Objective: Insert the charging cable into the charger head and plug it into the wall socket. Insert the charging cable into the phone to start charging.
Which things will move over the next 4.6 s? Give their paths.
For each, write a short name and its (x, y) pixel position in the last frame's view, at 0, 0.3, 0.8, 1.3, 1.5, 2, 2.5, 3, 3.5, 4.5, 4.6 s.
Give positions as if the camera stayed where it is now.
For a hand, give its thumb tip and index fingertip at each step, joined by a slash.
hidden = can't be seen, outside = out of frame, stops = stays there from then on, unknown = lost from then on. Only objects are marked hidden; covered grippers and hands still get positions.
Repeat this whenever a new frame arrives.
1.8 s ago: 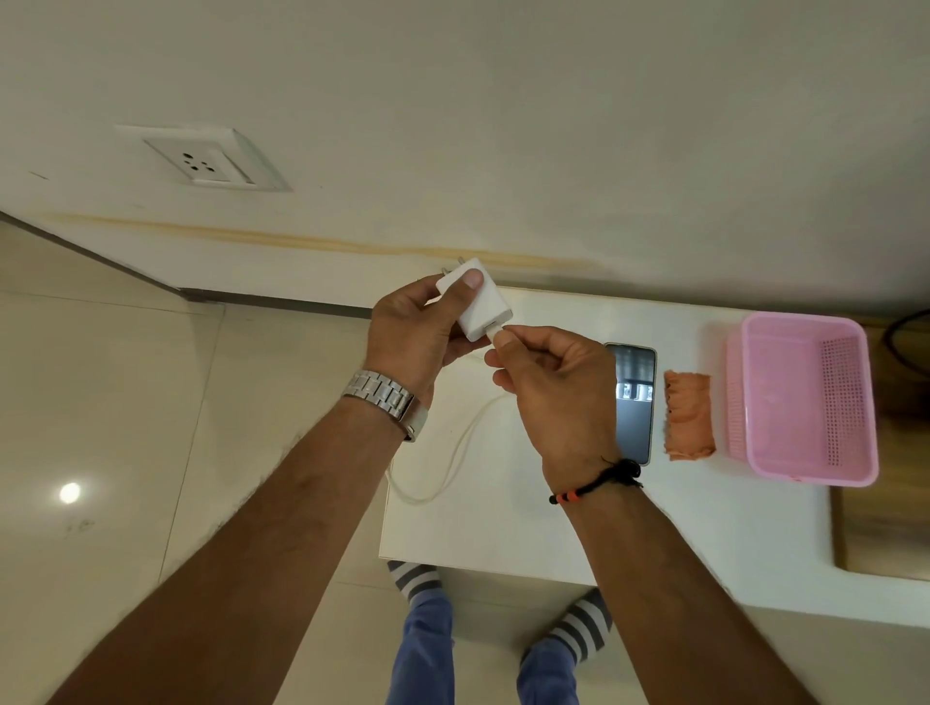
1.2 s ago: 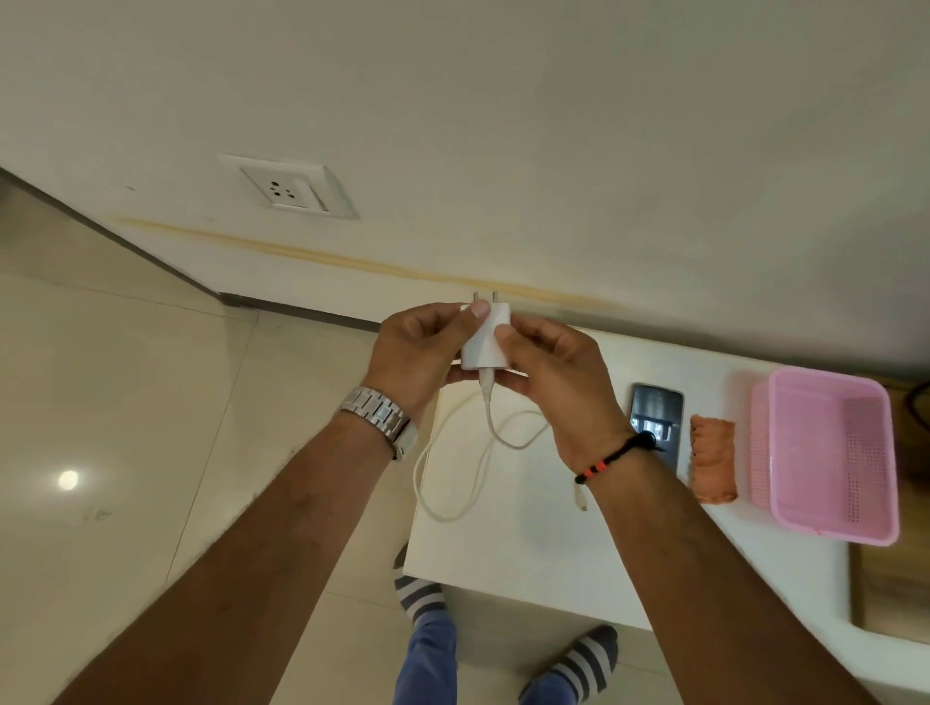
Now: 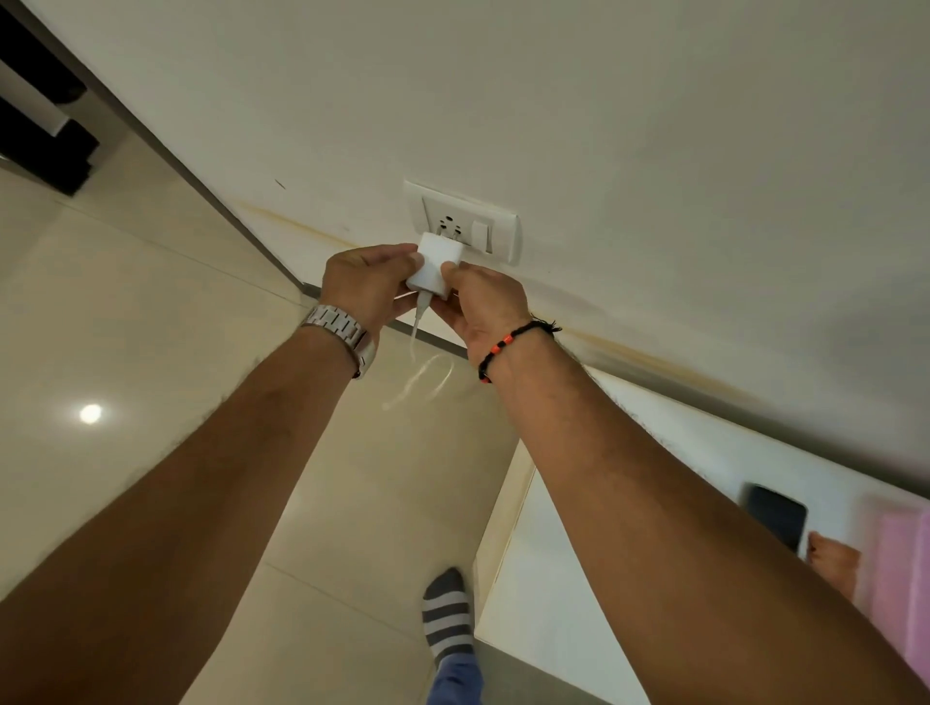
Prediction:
white charging cable: (421, 375) (410, 349) (451, 394) (532, 414) (559, 426) (566, 459) (554, 511) (523, 554) (658, 589) (562, 548) (561, 547)
black smartphone: (776, 520) (776, 520) (776, 520) (776, 520) (776, 520) (776, 520) (776, 520) (776, 520) (776, 520) (769, 555) (757, 542)
left hand: (416, 264)/(417, 256) (425, 249)/(424, 246) (383, 282)/(447, 327) (533, 382)/(554, 402) (546, 416)/(579, 415) (712, 435)/(665, 441) (736, 540)/(737, 573) (543, 599)/(543, 595) (892, 465)/(884, 483) (763, 554)/(742, 567) (773, 555)/(741, 554)
right hand: (442, 280)/(437, 271) (446, 262)/(446, 258) (473, 276)/(461, 291) (556, 439)/(539, 434) (613, 422)/(602, 410) (652, 527)/(663, 519) (814, 496)/(747, 483) (928, 458)/(867, 450) (866, 537)/(801, 552) (818, 594)/(821, 601) (821, 593)/(797, 585)

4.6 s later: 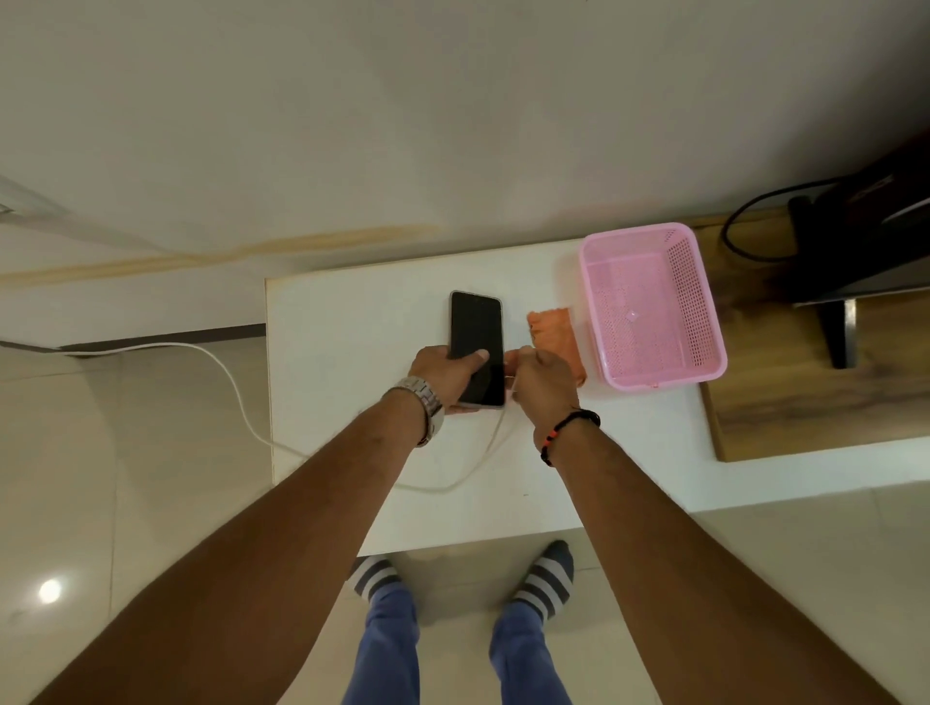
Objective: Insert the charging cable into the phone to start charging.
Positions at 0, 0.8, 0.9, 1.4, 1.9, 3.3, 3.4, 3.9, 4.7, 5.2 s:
white charging cable: (288, 449) (191, 411) (189, 412) (192, 409) (196, 409) (183, 436) stops
black smartphone: (477, 347) (333, 257) (330, 255) (315, 244) (288, 259) (299, 339) (301, 350) (310, 364) (320, 356) (287, 343)
left hand: (484, 351)/(472, 365) (345, 254)/(351, 266) (344, 251)/(348, 265) (335, 252)/(333, 261) (320, 270)/(341, 258) (271, 335)/(278, 357) (273, 353)/(284, 377) (293, 361)/(296, 360) (302, 358)/(308, 357) (268, 355)/(273, 360)
right hand: (521, 359)/(500, 364) (375, 305)/(366, 293) (368, 303)/(360, 292) (351, 301)/(350, 299) (338, 315)/(330, 326) (344, 355)/(333, 333) (342, 363)/(337, 341) (343, 365)/(351, 350) (362, 358)/(359, 345) (348, 367)/(353, 357)

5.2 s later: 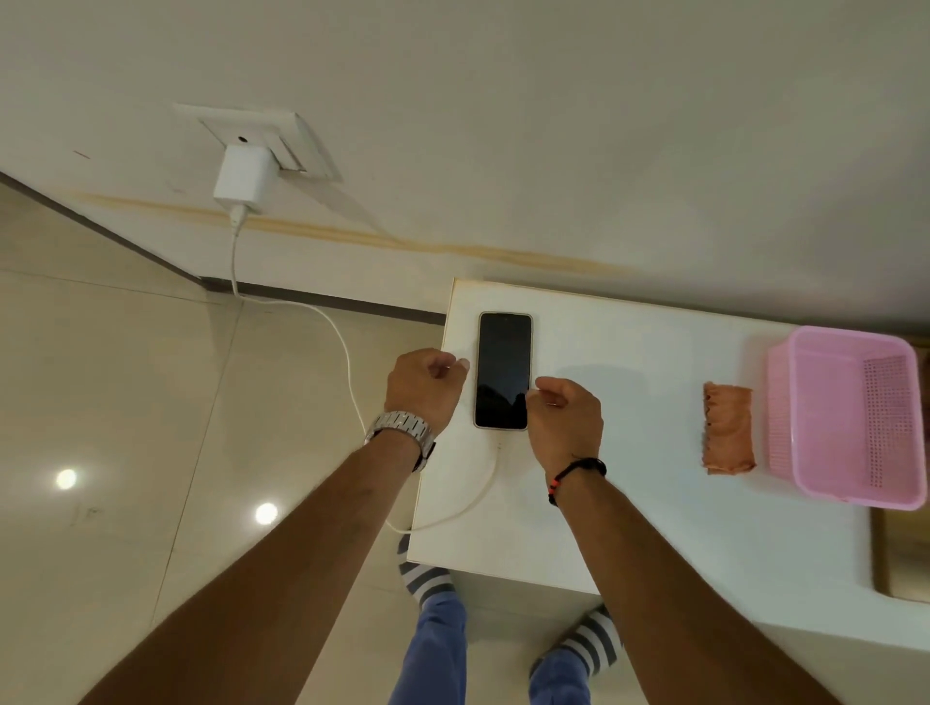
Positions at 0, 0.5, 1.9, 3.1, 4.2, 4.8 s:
left hand: (463, 358)/(458, 362) (225, 198)/(246, 217) (220, 149)/(261, 184) (368, 297)/(391, 316) (440, 432)/(451, 439) (455, 477)/(461, 475)
right hand: (536, 392)/(537, 381) (330, 279)/(331, 278) (255, 222)/(253, 230) (453, 328)/(445, 325) (566, 457)/(561, 456) (496, 485)/(494, 489)

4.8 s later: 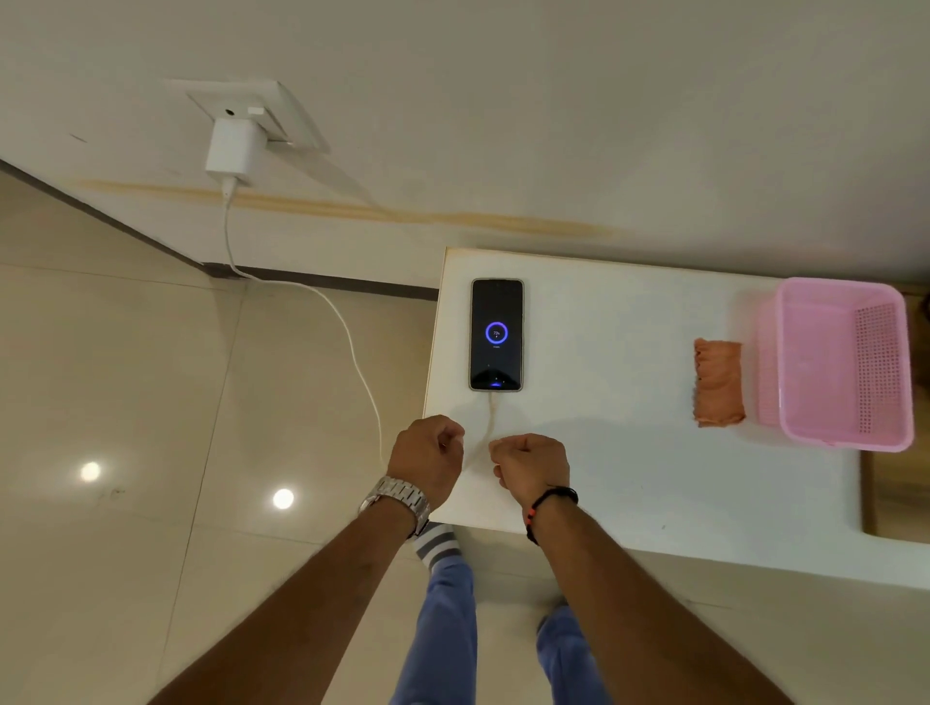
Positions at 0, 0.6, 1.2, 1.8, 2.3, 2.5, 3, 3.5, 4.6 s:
white charging cable: (369, 392) (385, 423) (382, 429) (372, 420) (367, 414) (369, 406) (376, 396) (393, 369) (393, 369)
orange cloth: (718, 382) (718, 382) (718, 382) (718, 382) (718, 382) (718, 382) (718, 382) (718, 382) (739, 384)
left hand: (454, 437)/(460, 435) (472, 479)/(465, 483) (500, 524)/(491, 537) (493, 525)/(488, 541) (489, 528)/(487, 548) (503, 529)/(483, 545) (523, 492)/(476, 506) (626, 413)/(607, 431) (765, 367)/(767, 352)
right hand: (493, 443)/(492, 447) (487, 448)/(487, 462) (492, 452)/(500, 458) (481, 457)/(490, 466) (482, 457)/(490, 465) (480, 458)/(490, 466) (503, 452)/(518, 457) (636, 430)/(633, 443) (769, 419)/(773, 432)

